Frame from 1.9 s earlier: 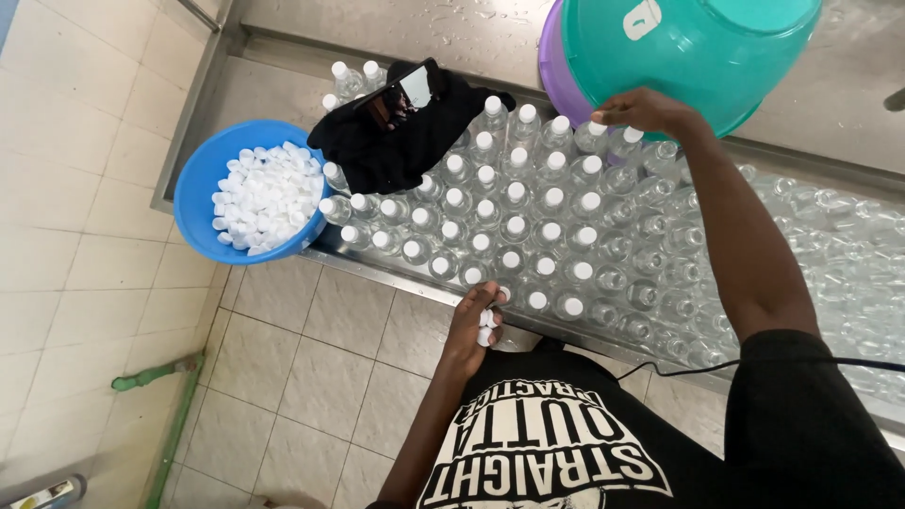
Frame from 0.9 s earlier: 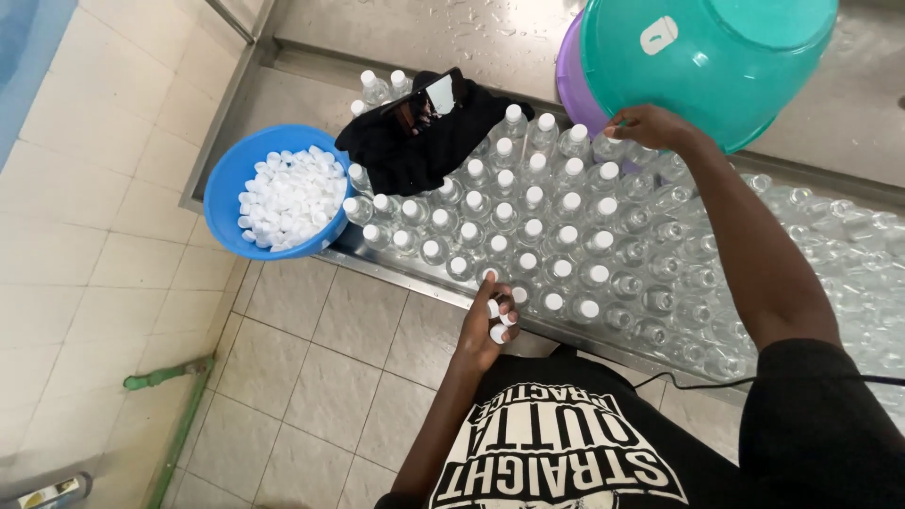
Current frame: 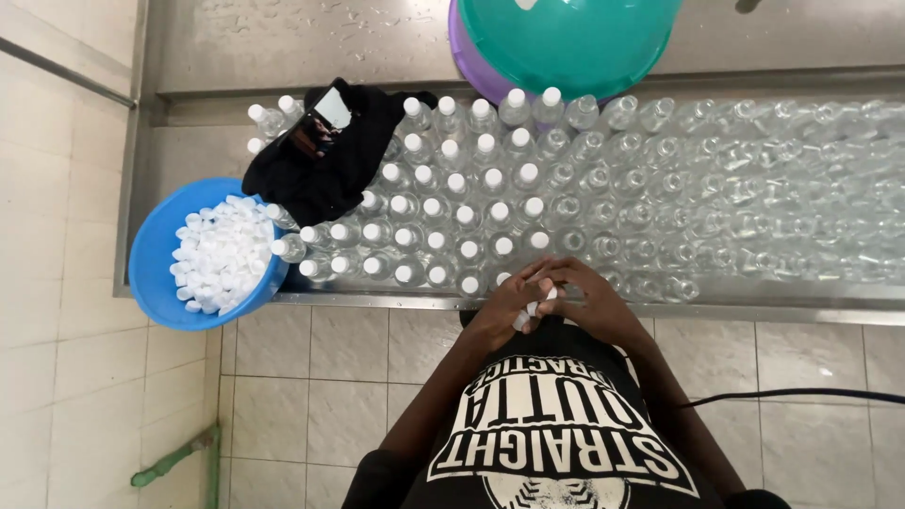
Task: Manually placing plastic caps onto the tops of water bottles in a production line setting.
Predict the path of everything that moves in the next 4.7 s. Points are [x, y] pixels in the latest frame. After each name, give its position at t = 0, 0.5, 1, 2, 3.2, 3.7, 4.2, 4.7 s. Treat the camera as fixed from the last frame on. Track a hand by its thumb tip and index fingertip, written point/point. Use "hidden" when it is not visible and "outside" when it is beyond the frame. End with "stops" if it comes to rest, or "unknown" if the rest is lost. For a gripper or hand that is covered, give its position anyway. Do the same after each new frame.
small handful of white caps: [526, 315] [510, 306] [502, 304] [510, 297] hidden hidden hidden hidden
white bottle cap: [550, 293] [586, 280] stops
white bottle cap: hidden hidden hidden hidden [507, 303] [505, 299] [501, 295] [519, 285]
left hand: [549, 281]/[554, 261] [517, 273]/[527, 267] [507, 273]/[512, 265] [518, 280]/[520, 260] [508, 269]/[514, 258] [508, 262]/[513, 253] [503, 261]/[509, 252] [519, 277]/[516, 243]
right hand: [538, 307]/[536, 280] [573, 288]/[581, 261] [573, 278]/[574, 264] [574, 272]/[574, 264] [569, 243]/[576, 228] [570, 239]/[570, 228] [573, 233]/[570, 228] [573, 233]/[577, 225]

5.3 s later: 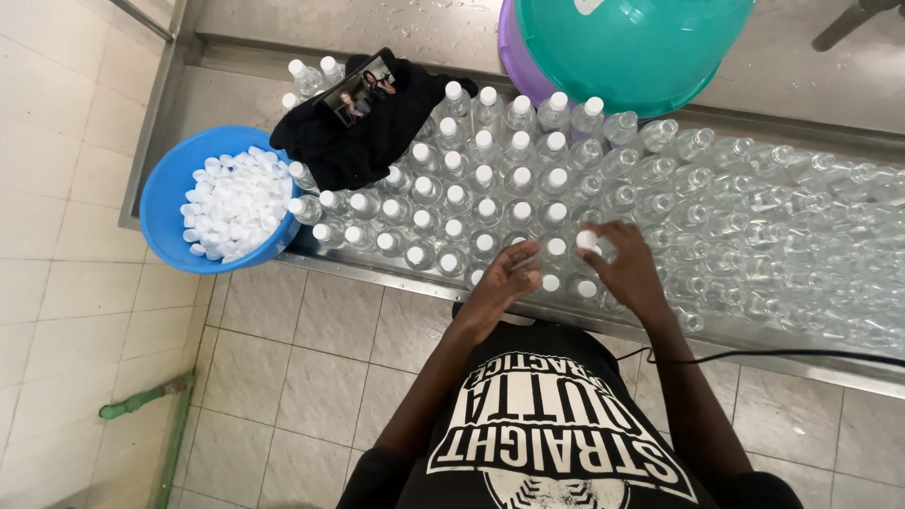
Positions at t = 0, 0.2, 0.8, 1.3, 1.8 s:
white bottle cap: [587, 240] [600, 219] [619, 225] [624, 224] [644, 221]
left hand: [534, 276]/[532, 243] [484, 279]/[483, 246] [280, 352]/[260, 353] [225, 235]/[222, 229] [278, 204]/[238, 167]
right hand: [576, 255]/[583, 229] [594, 231]/[598, 207] [591, 216]/[589, 212] [590, 215]/[586, 211] [602, 213]/[621, 202]

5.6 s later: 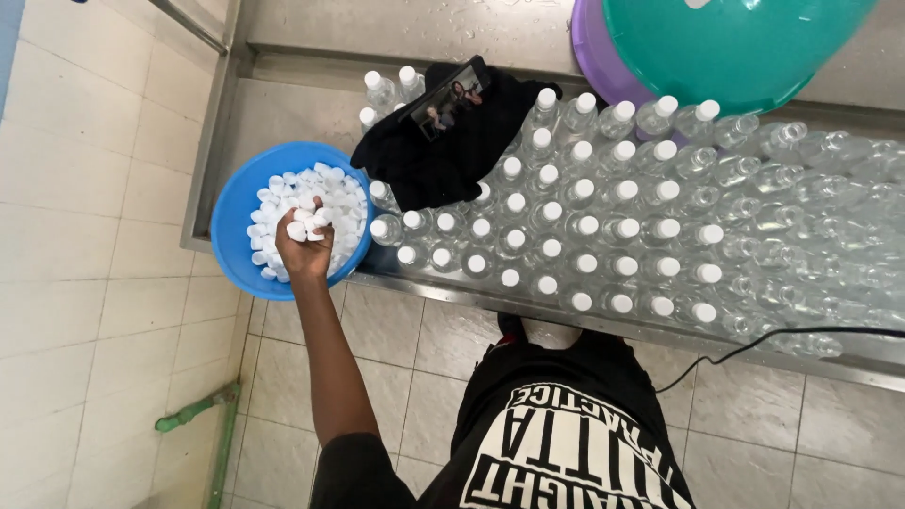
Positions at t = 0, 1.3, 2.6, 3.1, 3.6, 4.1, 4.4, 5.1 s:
handful of white caps: [308, 223] [732, 308] [674, 309] [678, 307] [684, 299] [701, 295] [668, 298] [659, 290]
white bottle cap: hidden [773, 282] hidden hidden hidden [711, 182] [699, 186] [695, 184]
left hand: [292, 209]/[297, 214] [739, 277]/[749, 281] [675, 283]/[681, 286] [676, 280]/[683, 283] [681, 270]/[687, 272] [704, 265]/[703, 269] [664, 265]/[666, 268] [656, 262]/[657, 265]
right hand: [692, 491]/[702, 494] [781, 296]/[769, 269] unknown

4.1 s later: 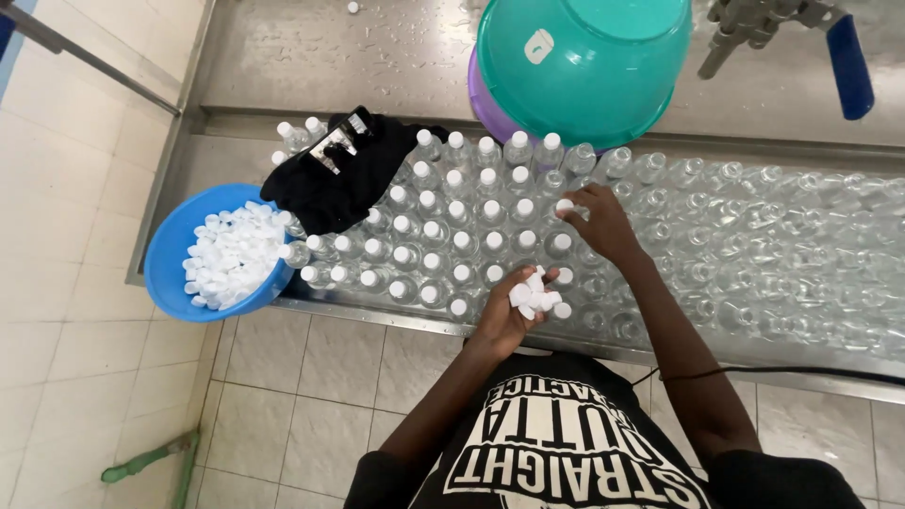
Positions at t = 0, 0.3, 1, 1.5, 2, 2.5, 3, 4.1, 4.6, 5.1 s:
handful of white caps: [533, 296] [507, 299] [505, 294] [519, 287] [531, 301] [501, 302] [487, 304] [491, 303] [504, 305] [518, 312]
white bottle cap: hidden hidden hidden hidden [545, 273] [558, 182] [557, 174] stops
left hand: [532, 269]/[533, 273] [501, 270]/[504, 274] [502, 270]/[503, 273] [516, 260]/[521, 262] [530, 277]/[536, 280] [498, 275]/[503, 275] [481, 280]/[485, 279] [486, 279]/[496, 274] [498, 279]/[510, 283] [519, 278]/[530, 284]
right hand: [558, 212]/[562, 198] [553, 215]/[556, 201] [550, 210]/[548, 202] [557, 210]/[550, 204] [546, 279]/[536, 268] [557, 178]/[557, 172] [551, 172]/[548, 168] [547, 174]/[545, 170] [542, 205]/[538, 189] [528, 290]/[514, 279]

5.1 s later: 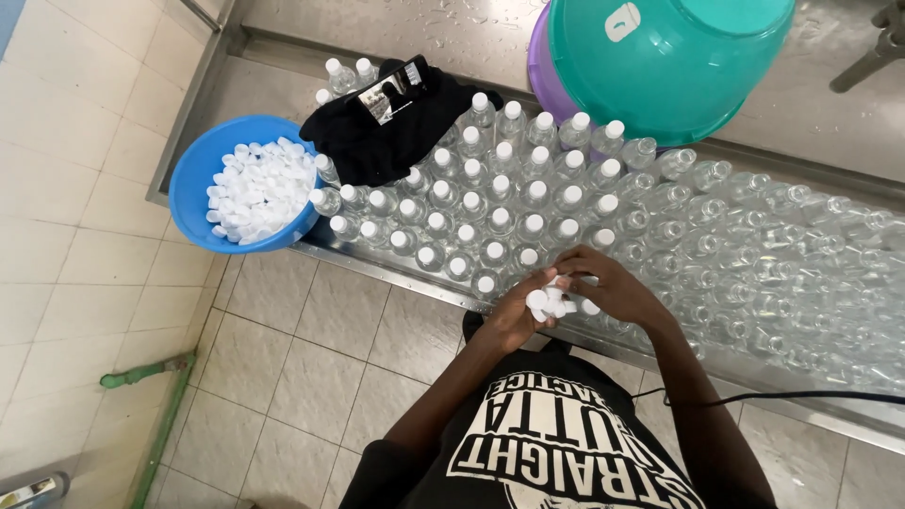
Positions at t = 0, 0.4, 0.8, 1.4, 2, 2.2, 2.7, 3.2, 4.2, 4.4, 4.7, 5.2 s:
handful of white caps: [547, 303] [540, 299] [526, 298] [511, 299] [522, 294] [526, 291] [531, 292] [533, 292] [543, 283] [536, 284] [495, 269] [472, 297]
white bottle cap: [561, 283] [599, 230] [658, 149] [646, 142] stops
white bottle cap: hidden hidden hidden hidden hidden hidden hidden hidden [586, 271] [602, 253] [663, 213] [685, 227]
left hand: [556, 269]/[564, 277] [543, 269]/[553, 272] [525, 273]/[531, 270] [510, 276]/[513, 273] [521, 270]/[524, 267] [526, 266]/[529, 264] [526, 265]/[530, 268] [528, 267]/[531, 269] [543, 257]/[548, 263] [540, 258]/[544, 264] [494, 244]/[499, 247] [469, 274]/[474, 274]
right hand: [562, 283]/[549, 269] [600, 239]/[598, 214] [644, 156]/[661, 140] [641, 136]/[650, 138] [644, 140]/[640, 140] [647, 137]/[639, 141] [643, 140]/[646, 132] [661, 148]/[667, 130] [581, 281]/[574, 253] [604, 261]/[596, 233] [661, 217]/[654, 201] [686, 230]/[681, 218]

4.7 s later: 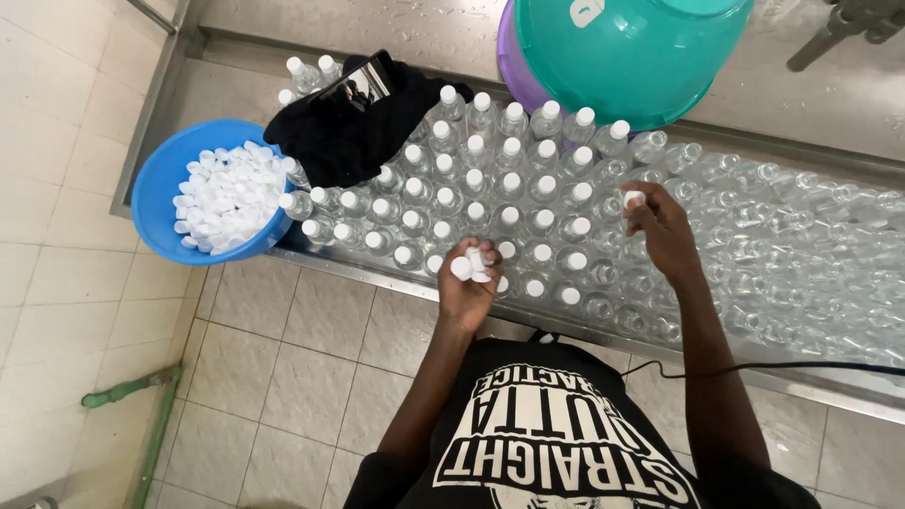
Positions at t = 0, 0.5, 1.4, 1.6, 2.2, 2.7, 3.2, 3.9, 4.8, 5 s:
handful of white caps: [471, 266] [450, 295] [444, 290] [453, 286] [483, 284] [533, 310] [535, 300] [517, 287] [516, 281] [522, 280]
white bottle cap: [633, 199] [657, 213] [615, 165] stops
white bottle cap: hidden hidden hidden hidden hidden [549, 292] [603, 242] [617, 205] stops
left hand: [468, 241]/[474, 243] [446, 272]/[451, 272] [443, 267]/[447, 268] [451, 263]/[455, 266] [483, 257]/[501, 246] [547, 278]/[558, 267] [546, 268]/[561, 264] [524, 270]/[526, 258] [522, 265]/[521, 253] [528, 264]/[526, 251]
right hand: [633, 203]/[625, 188] [658, 215]/[653, 203] [610, 161]/[605, 156] [607, 162]/[604, 156] [611, 160]/[609, 154] [548, 301]/[542, 285] [597, 246]/[600, 230] [607, 202]/[613, 194] [610, 204]/[605, 196] [615, 205]/[608, 194]

